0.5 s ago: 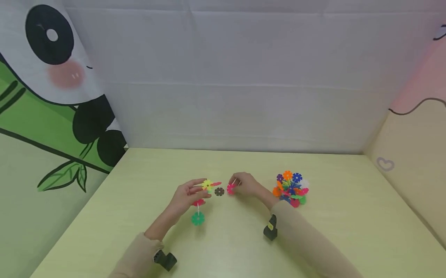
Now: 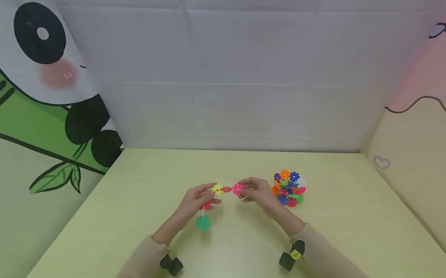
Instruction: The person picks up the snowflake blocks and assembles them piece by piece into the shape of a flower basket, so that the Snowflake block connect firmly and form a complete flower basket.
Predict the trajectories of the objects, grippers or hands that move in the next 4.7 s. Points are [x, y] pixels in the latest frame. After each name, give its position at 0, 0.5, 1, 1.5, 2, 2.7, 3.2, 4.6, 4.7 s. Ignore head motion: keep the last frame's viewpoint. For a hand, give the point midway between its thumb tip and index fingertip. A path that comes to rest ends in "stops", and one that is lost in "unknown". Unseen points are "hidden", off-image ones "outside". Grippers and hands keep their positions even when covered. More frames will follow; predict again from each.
multicolored snowflake block chain (basket handle): [217, 190] [221, 193] [223, 193] [222, 188] [186, 175] [192, 178] [214, 183] [216, 192] [217, 192]
pink snowflake block: [226, 189] [230, 194] [231, 194] [230, 187] [195, 172] [200, 176] [222, 180] [223, 189] [224, 189]
pink snowflake block: [238, 189] [240, 193] [240, 193] [238, 185] [203, 171] [208, 174] [230, 179] [231, 186] [231, 185]
dark brown snowflake block: [216, 192] [216, 192] [216, 192] [216, 192] [216, 192] [221, 194] [240, 183] stops
left hand: [210, 188] [214, 192] [216, 192] [214, 187] [180, 174] [185, 178] [206, 183] [226, 186] [226, 186]
right hand: [233, 187] [235, 191] [235, 192] [231, 182] [212, 181] [216, 191] [236, 184] [232, 186] [231, 186]

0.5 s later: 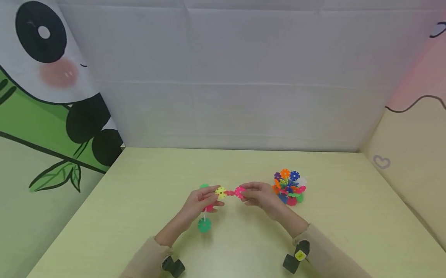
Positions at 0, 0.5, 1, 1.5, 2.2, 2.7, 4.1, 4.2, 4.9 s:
multicolored snowflake block chain (basket handle): [221, 192] [223, 192] [222, 186] [187, 174] [192, 177] [214, 182] [216, 191] [217, 191] [184, 181]
pink snowflake block: [230, 193] [232, 193] [230, 186] [195, 171] [200, 175] [222, 179] [223, 188] [224, 187] hidden
pink snowflake block: [240, 192] [241, 192] [238, 184] [203, 170] [208, 173] [230, 178] [231, 185] [231, 184] [197, 173]
dark brown snowflake block: [216, 191] [216, 191] [216, 191] [216, 191] [221, 193] [240, 182] [239, 184] [240, 184] [206, 173]
left hand: [214, 191] [216, 191] [214, 186] [180, 173] [185, 177] [206, 181] [226, 185] [226, 184] [193, 174]
right hand: [235, 190] [235, 191] [232, 181] [213, 180] [216, 190] [237, 183] [232, 185] [232, 185] [213, 179]

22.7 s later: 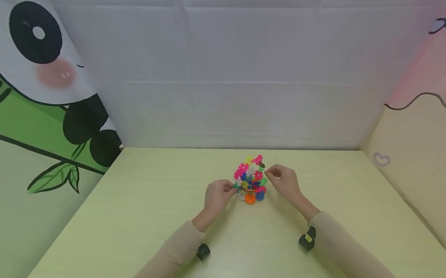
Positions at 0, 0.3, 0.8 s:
dark brown snowflake block: [262, 165] [263, 165] [263, 175]
light green snowflake block: [261, 170] [261, 169] [262, 179]
left hand: [230, 188] [229, 187] [222, 183]

